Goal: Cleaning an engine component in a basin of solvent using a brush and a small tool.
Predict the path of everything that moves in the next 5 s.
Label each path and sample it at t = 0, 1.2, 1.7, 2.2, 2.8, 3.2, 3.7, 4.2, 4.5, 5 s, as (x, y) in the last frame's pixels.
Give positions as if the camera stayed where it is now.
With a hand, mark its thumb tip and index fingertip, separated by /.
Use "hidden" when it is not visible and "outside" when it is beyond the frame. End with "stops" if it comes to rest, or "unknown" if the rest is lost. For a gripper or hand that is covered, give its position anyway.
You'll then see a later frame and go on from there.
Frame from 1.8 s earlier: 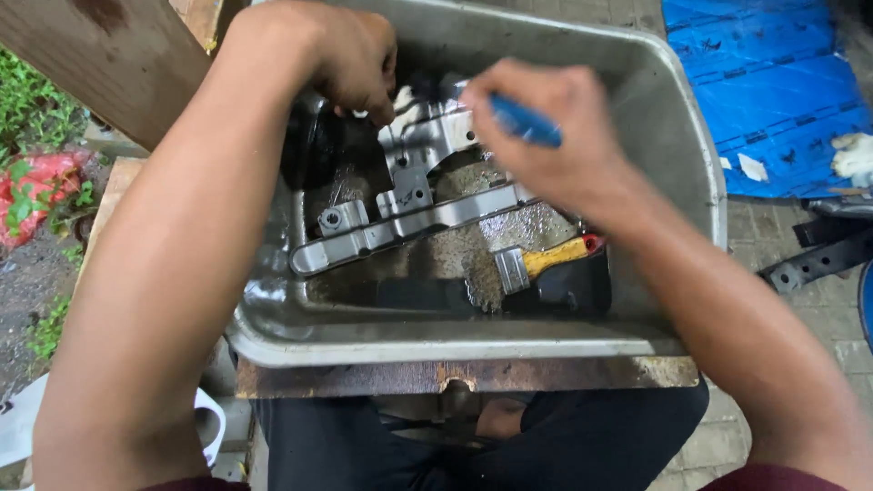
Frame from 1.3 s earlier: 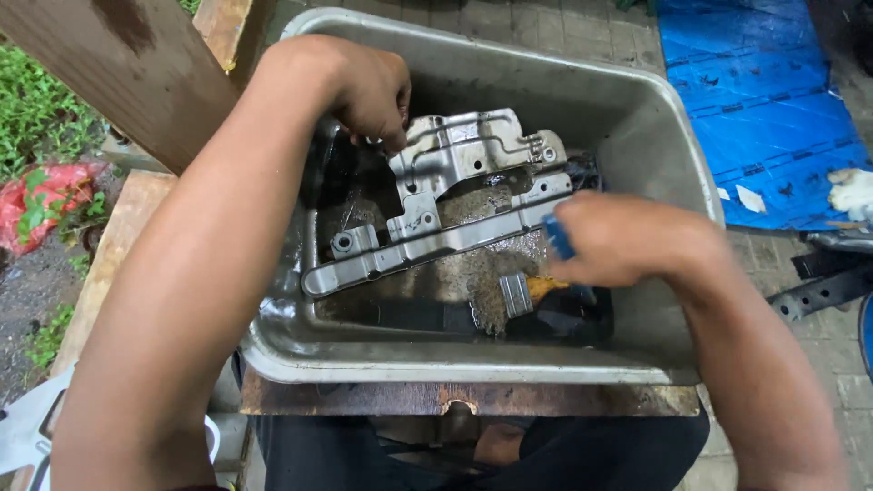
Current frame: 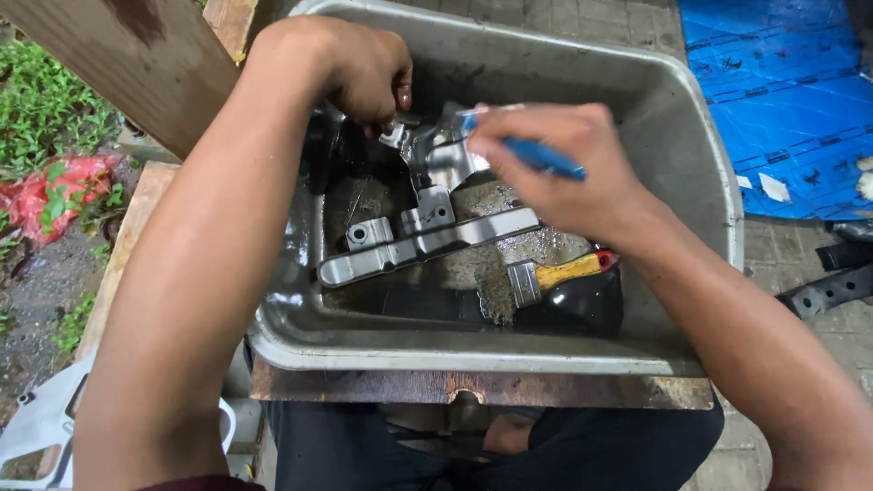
blue-handled brush: (516, 146) (533, 126) (532, 160) (582, 145) (596, 122) (608, 111) (602, 112) (594, 123) stops
left hand: (369, 113)/(393, 119) (370, 116)/(388, 129) (373, 110)/(394, 128) (376, 107)/(390, 128) (403, 143)/(381, 141) (402, 144)/(379, 142) (398, 149)/(370, 146) stops
right hand: (478, 149)/(468, 146) (505, 124)/(505, 135) (506, 177)/(505, 184) (542, 155)/(543, 154) (571, 114)/(573, 136) (571, 104)/(577, 122) (571, 103)/(577, 126) (560, 113)/(564, 136) (553, 116)/(566, 141) (545, 112)/(547, 132)

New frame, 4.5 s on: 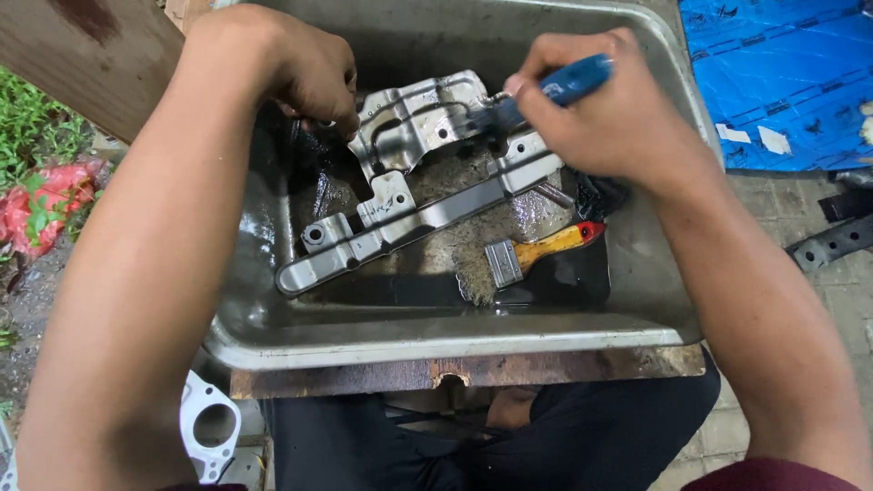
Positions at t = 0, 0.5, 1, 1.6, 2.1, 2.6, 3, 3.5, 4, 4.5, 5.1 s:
blue-handled brush: (546, 94) (545, 89) (545, 99) (537, 108) (543, 94) (553, 99) (563, 78) (547, 86) (528, 94) (552, 139) (540, 205)
right hand: (508, 85)/(524, 111) (495, 81)/(501, 103) (494, 94)/(500, 115) (500, 106)/(501, 127) (511, 84)/(529, 108) (509, 107)/(510, 122) (526, 61)/(544, 83) (513, 77)/(523, 100) (488, 87)/(494, 94) (554, 183)/(603, 185) (537, 233)/(561, 217)

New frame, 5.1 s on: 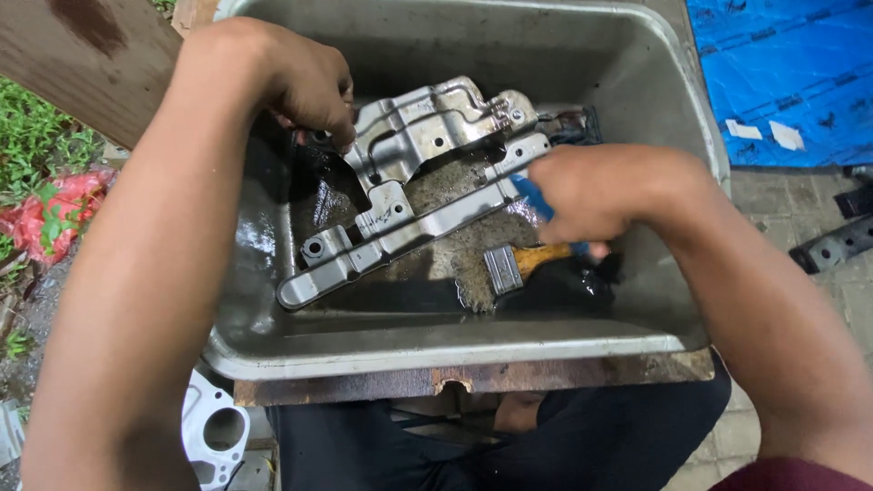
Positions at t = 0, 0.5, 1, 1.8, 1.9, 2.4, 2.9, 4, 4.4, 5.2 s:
blue-handled brush: (543, 207) (534, 78) (527, 87) (516, 99) (532, 78) (493, 110) (497, 108) (506, 94) (512, 99) (511, 99)
right hand: (540, 236)/(565, 219) (487, 74)/(494, 78) (488, 88)/(505, 99) (475, 108)/(476, 117) (499, 81)/(507, 86) (448, 120)/(454, 120) (471, 108)/(466, 114) (480, 97)/(470, 102) (481, 94)/(494, 96) (476, 100)/(486, 107)

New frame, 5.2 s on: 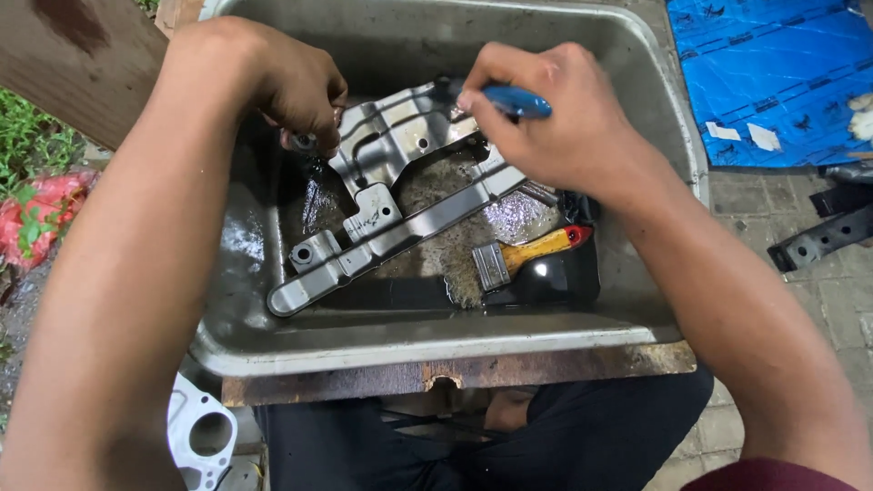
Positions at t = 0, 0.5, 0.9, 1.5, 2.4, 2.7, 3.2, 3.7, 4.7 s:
blue-handled brush: (496, 98) (493, 100) (476, 108) (478, 113) (504, 112) (516, 100) (528, 106) (553, 80) (572, 60)
right hand: (463, 98)/(472, 105) (459, 98)/(461, 105) (433, 108)/(439, 102) (441, 113)/(446, 122) (477, 111)/(485, 115) (485, 104)/(496, 107) (491, 112)/(496, 124) (512, 70)/(533, 87) (535, 50)/(552, 65)

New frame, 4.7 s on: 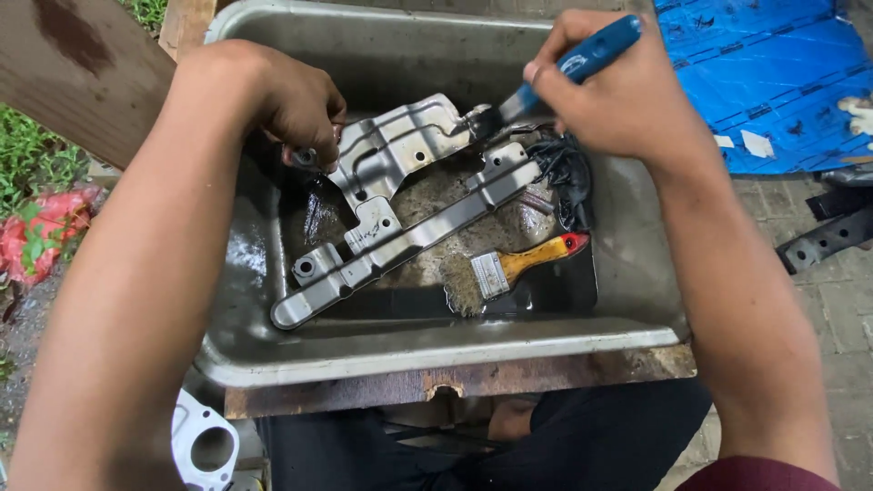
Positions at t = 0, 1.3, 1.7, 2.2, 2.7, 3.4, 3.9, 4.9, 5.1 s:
blue-handled brush: (562, 74) (588, 60) (594, 60) (566, 95) (538, 145) (561, 104) (567, 78) (556, 89) (564, 77)
left hand: (316, 161)/(314, 158) (324, 162)/(314, 156) (311, 159)/(309, 156) (328, 166)/(316, 158) (316, 163)/(309, 155) (323, 164)/(314, 152) (335, 159)/(324, 142) (329, 161)/(318, 147) (328, 163)/(316, 154)
right hand: (527, 65)/(543, 79) (554, 54)/(576, 72) (558, 53)/(579, 74) (514, 96)/(525, 109) (530, 168)/(569, 171) (513, 118)/(523, 127) (528, 70)/(553, 87) (516, 80)/(536, 93) (523, 69)/(549, 78)

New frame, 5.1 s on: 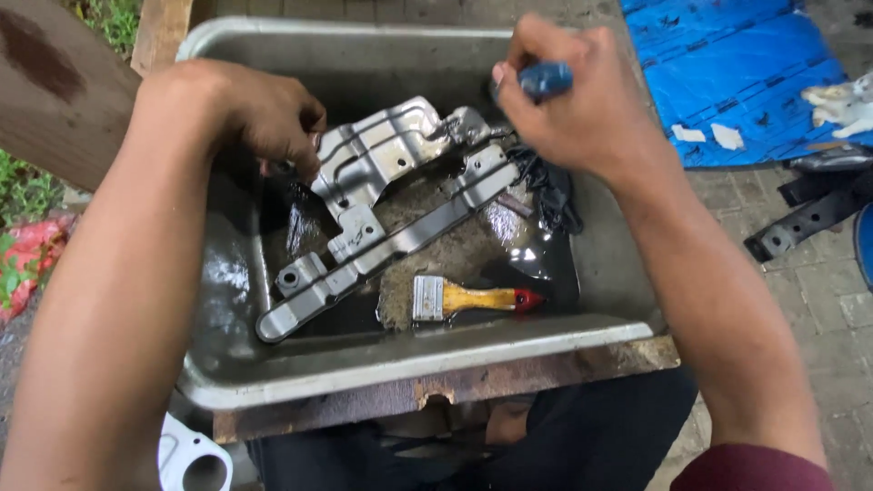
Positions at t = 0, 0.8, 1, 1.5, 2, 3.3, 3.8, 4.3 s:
blue-handled brush: (532, 83) (538, 85) (534, 83) (532, 100) (527, 86) (556, 65) (532, 93) (520, 109)
right hand: (492, 77)/(518, 85) (504, 80)/(528, 91) (492, 75)/(511, 87) (496, 110)/(523, 124) (490, 81)/(504, 96) (521, 49)/(546, 74) (497, 105)/(521, 119) (487, 126)/(509, 143)

